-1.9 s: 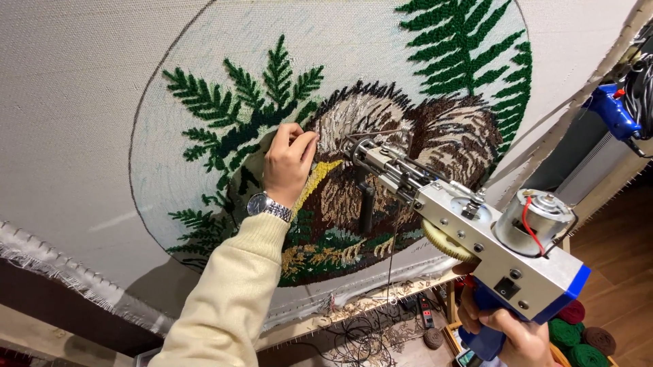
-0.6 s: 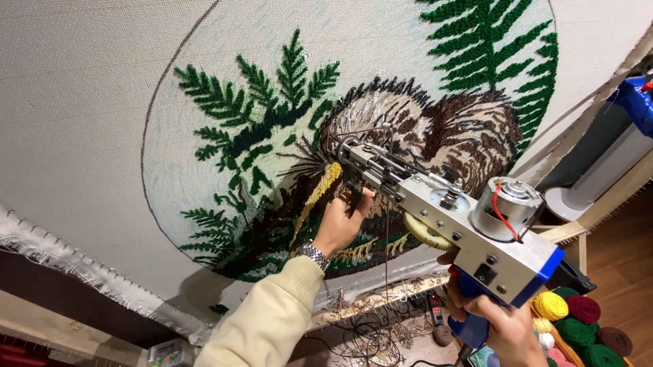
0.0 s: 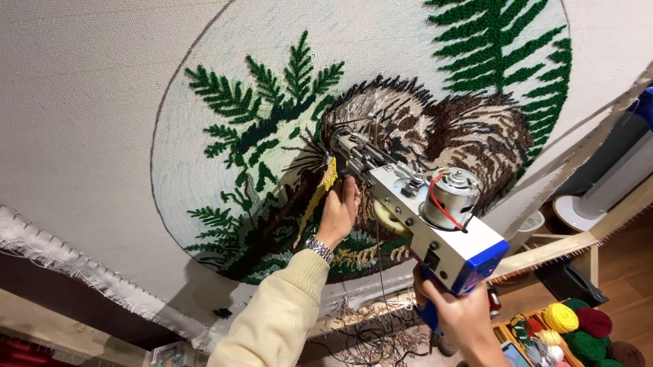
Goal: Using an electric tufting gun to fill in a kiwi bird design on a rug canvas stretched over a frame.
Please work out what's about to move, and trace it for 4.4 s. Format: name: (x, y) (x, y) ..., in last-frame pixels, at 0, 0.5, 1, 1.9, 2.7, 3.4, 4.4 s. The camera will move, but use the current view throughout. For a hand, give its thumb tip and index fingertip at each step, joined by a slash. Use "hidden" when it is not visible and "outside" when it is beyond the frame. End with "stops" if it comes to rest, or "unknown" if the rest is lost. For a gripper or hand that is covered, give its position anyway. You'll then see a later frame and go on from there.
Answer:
silver and blue electric tufting gun: (421, 214) (415, 208) (420, 213) (527, 250) (528, 257) (485, 248) (430, 219)
left hand: (351, 181)/(359, 204) (343, 171)/(341, 201) (345, 168)/(339, 198) (418, 201)/(411, 209) (366, 183)/(373, 180) (396, 208)/(388, 211) (360, 169)/(360, 205)
right hand: (421, 281)/(424, 270) (412, 268)/(410, 261) (415, 268)/(414, 252) (528, 328)/(494, 289) (528, 329)/(501, 288) (485, 319)/(469, 277) (433, 289)/(430, 273)

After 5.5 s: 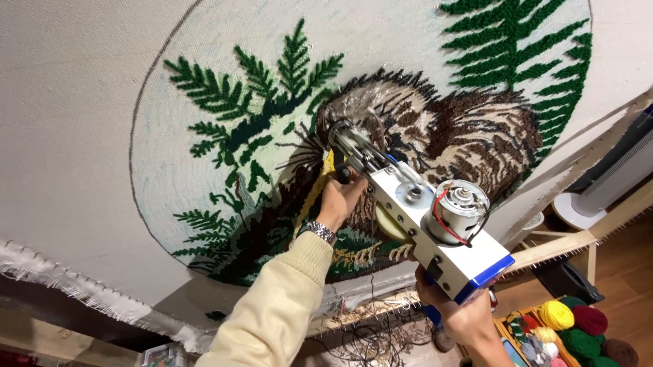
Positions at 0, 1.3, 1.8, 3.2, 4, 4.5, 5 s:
silver and blue electric tufting gun: (421, 220) (425, 228) (428, 221) (542, 272) (553, 274) (533, 272) (484, 275)
left hand: (355, 182)/(363, 182) (356, 171)/(351, 186) (360, 162)/(353, 185) (382, 192)/(371, 169) (335, 139)/(333, 129) (333, 161)/(327, 162) (384, 227)/(384, 231)
right hand: (423, 290)/(418, 285) (407, 285)/(403, 260) (414, 280)/(407, 252) (548, 356)/(512, 317) (554, 360)/(522, 321) (538, 352)/(509, 309) (484, 353)/(470, 322)

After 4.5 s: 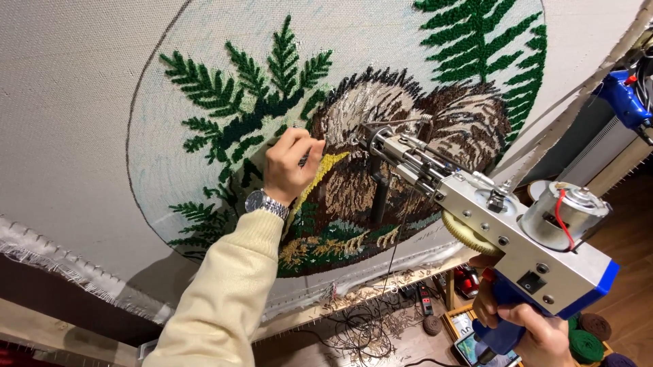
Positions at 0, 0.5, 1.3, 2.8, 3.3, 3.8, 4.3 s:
silver and blue electric tufting gun: (500, 236) (460, 243) (416, 219) (434, 252) (432, 241) (416, 212) (410, 208)
left hand: (321, 144)/(316, 147) (370, 206)/(371, 211) (342, 182)/(347, 213) (360, 203)/(361, 218) (357, 201)/(364, 203) (353, 177)/(357, 186) (354, 181)/(354, 178)
right hand: (505, 302)/(481, 270) (460, 309)/(448, 284) (416, 288)/(412, 270) (434, 320)/(452, 298) (430, 307)/(448, 290) (417, 267)/(421, 271) (412, 262)/(416, 258)

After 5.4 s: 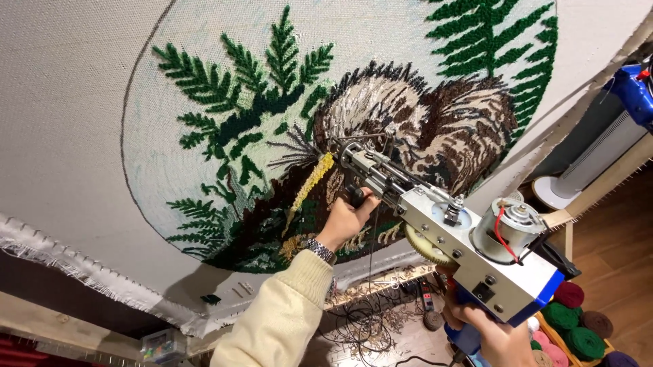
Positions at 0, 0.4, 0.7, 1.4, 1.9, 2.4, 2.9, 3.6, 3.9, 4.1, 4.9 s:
silver and blue electric tufting gun: (464, 245) (473, 253) (478, 251) (463, 249) (443, 241) (450, 247) (444, 244) (416, 222) (422, 221) (428, 225) (442, 241)
left hand: (377, 200)/(378, 202) (378, 199)/(380, 195) (344, 170)/(354, 180) (340, 188)/(350, 179) (349, 192)/(365, 199) (359, 198)/(363, 213) (357, 196)/(361, 208) (339, 180)/(346, 184) (353, 176)/(347, 200) (367, 191)/(355, 199) (374, 208)/(365, 206)
right hand: (463, 307)/(466, 298) (461, 325)/(465, 308) (467, 307)/(466, 290) (459, 309)/(460, 292) (442, 300)/(440, 277) (444, 301)/(442, 290) (447, 305)/(452, 286) (414, 278)/(418, 267) (422, 275)/(423, 259) (430, 283)/(433, 266) (445, 306)/(450, 284)

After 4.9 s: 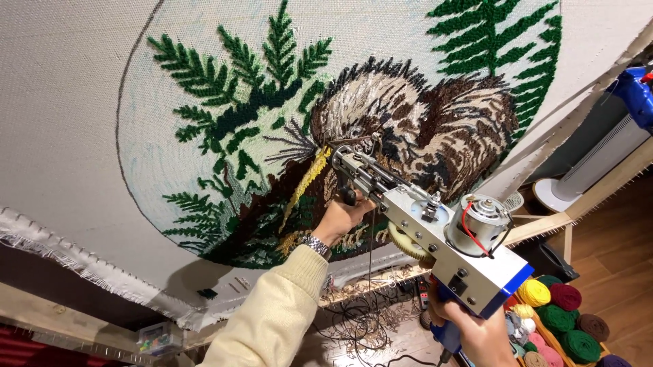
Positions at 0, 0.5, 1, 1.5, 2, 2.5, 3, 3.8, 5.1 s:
silver and blue electric tufting gun: (440, 240) (427, 227) (408, 211) (410, 209) (412, 207) (415, 210) (441, 232) (490, 254) (477, 250)
left hand: (373, 205)/(365, 203) (366, 196)/(361, 193) (356, 182)/(351, 186) (359, 173)/(348, 185) (359, 169)/(360, 177) (362, 167)/(356, 177) (371, 191)/(361, 202) (337, 146)/(325, 132) (322, 144)/(320, 148)
right hand: (442, 305)/(447, 283) (429, 289)/(430, 278) (406, 267)/(407, 264) (408, 258)/(407, 243) (411, 263)/(421, 250) (408, 255)/(403, 237) (435, 289)/(425, 261) (482, 323)/(485, 319) (469, 318)/(471, 312)

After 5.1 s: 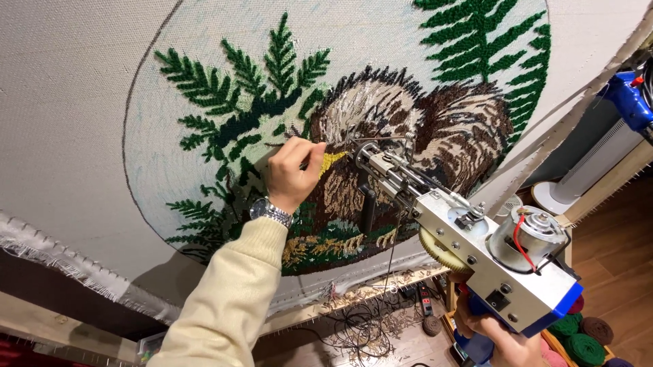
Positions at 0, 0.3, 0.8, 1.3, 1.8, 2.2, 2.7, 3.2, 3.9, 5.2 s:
silver and blue electric tufting gun: (476, 251) (469, 249) (468, 249) (453, 244) (441, 236) (433, 229) (406, 213) (408, 209) (470, 234) (343, 295)
left hand: (323, 149)/(321, 153) (326, 138)/(324, 128) (319, 154)/(317, 158) (358, 208)/(369, 201) (350, 195)/(364, 201) (347, 190)/(362, 196) (338, 178)/(341, 196) (337, 170)/(336, 198) (387, 201)/(380, 211) (265, 257)/(260, 281)
right hand: (471, 318)/(472, 313) (462, 309)/(450, 282) (460, 317)/(464, 323) (457, 303)/(454, 302) (435, 293)/(430, 266) (434, 291)/(438, 270) (403, 273)/(415, 267) (406, 265)/(410, 270) (474, 301)/(476, 286) (323, 147)/(331, 156)

